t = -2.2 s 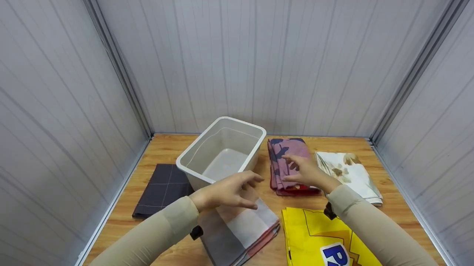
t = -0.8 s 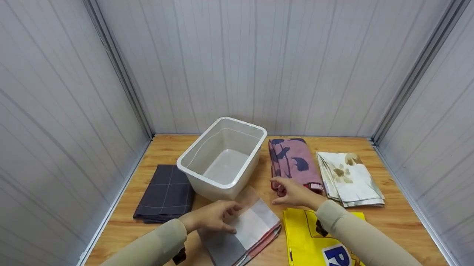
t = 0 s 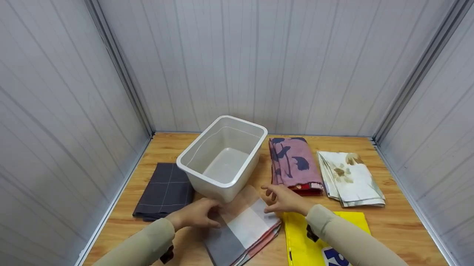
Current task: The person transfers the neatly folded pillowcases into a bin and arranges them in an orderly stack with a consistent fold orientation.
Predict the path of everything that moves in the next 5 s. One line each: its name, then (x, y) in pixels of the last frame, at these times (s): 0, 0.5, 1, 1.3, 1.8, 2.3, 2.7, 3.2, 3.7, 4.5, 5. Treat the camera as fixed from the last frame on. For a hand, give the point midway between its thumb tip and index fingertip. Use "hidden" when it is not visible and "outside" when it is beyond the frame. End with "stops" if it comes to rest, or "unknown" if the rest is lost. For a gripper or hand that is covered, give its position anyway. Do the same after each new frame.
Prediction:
gray, white and peach checked pillowcase: (240, 225) (240, 225) (240, 225) (241, 225) (242, 226) (243, 227) (244, 227) (245, 227) (247, 225) (248, 215) (253, 200)
left hand: (220, 218) (215, 216) (219, 214) (218, 216) (220, 216) (224, 218) (225, 217) (219, 216) (209, 216) (212, 212) (217, 205)
right hand: (260, 198) (259, 203) (258, 205) (258, 205) (255, 198) (250, 192) (253, 195) (260, 199) (262, 195) (267, 186) (270, 170)

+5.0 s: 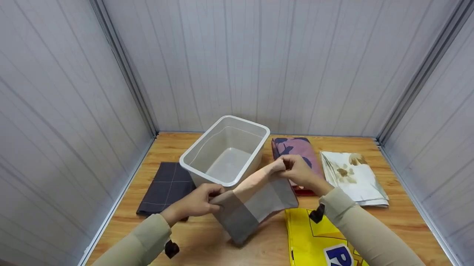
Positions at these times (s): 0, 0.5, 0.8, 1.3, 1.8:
gray, white and peach checked pillowcase: (255, 199) (260, 186) (263, 182) (259, 180) (250, 177)
left hand: (219, 204) (227, 194) (234, 185) (242, 170) (238, 160)
right hand: (272, 170) (275, 156) (271, 155) (264, 153) (263, 150)

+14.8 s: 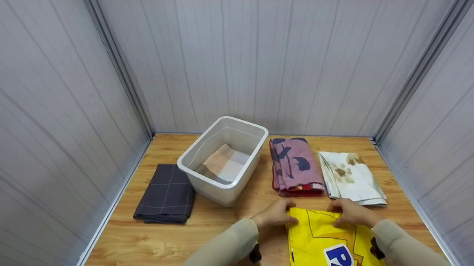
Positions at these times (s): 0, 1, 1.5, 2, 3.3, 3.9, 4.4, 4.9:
yellow cartoon-print pillowcase: (331, 242) (331, 242) (330, 241) (326, 239) (311, 230) (304, 221) (301, 213) (299, 202)
left hand: (295, 212) (298, 218) (296, 219) (298, 217) (292, 206) (287, 199) (283, 193) (284, 187)
right hand: (329, 218) (330, 221) (328, 220) (323, 217) (311, 205) (315, 196) (321, 185) (324, 184)

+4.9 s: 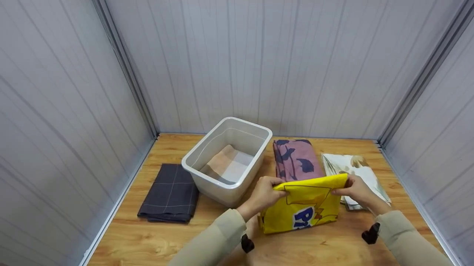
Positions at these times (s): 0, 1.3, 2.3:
yellow cartoon-print pillowcase: (303, 204) (308, 181) (309, 170)
left hand: (287, 189) (277, 180) (275, 185)
right hand: (327, 187) (325, 161) (321, 147)

